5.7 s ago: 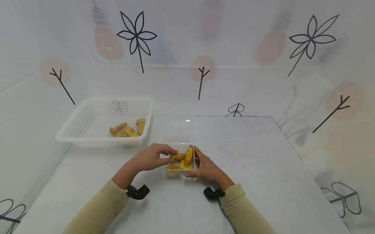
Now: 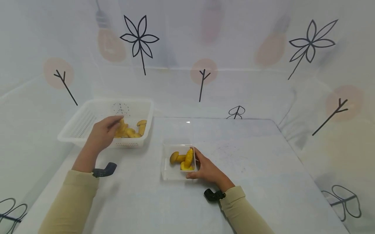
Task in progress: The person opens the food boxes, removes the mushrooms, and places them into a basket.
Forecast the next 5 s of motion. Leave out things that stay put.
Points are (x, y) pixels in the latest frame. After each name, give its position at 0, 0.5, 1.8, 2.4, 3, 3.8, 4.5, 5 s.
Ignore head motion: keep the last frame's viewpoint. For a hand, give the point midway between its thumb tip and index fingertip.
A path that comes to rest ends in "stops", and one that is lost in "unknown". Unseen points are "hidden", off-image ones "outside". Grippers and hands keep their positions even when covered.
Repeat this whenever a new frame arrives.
yellow mushroom with brown cap: (121, 128) (116, 130) hidden hidden (104, 137) stops
left hand: (125, 121) (120, 124) (116, 126) (129, 125) (146, 130) (169, 141) (186, 151) (192, 153)

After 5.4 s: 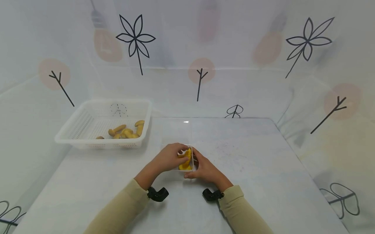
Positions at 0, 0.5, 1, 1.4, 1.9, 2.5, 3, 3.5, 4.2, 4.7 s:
bright yellow mushroom: (186, 159) (186, 159) (187, 159) (187, 159) (187, 157) (182, 150) (172, 143) (157, 135) (133, 126) (122, 123)
left hand: (194, 155) (196, 155) (196, 155) (196, 156) (196, 153) (188, 144) (178, 138) (161, 130) (137, 121) (125, 118)

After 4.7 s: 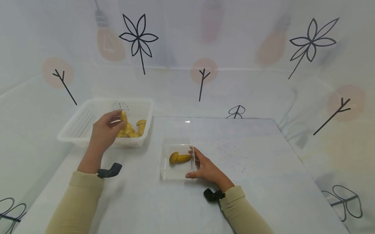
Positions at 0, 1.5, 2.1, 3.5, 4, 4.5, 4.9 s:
bright yellow mushroom: (124, 122) (112, 128) (113, 132) stops
left hand: (128, 117) (117, 123) (121, 125) (163, 142) (176, 151) (183, 155) (186, 158)

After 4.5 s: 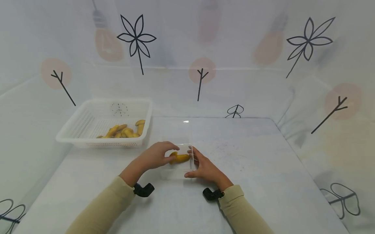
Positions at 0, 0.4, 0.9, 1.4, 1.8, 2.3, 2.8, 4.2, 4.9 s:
yellow mushroom with olive-brown cap: (179, 158) (179, 158) (180, 159) (180, 160) (180, 158) (178, 156) (170, 147) (138, 127) (125, 127)
left hand: (182, 155) (185, 158) (184, 161) (183, 165) (183, 162) (180, 158) (170, 148) (137, 129) (126, 128)

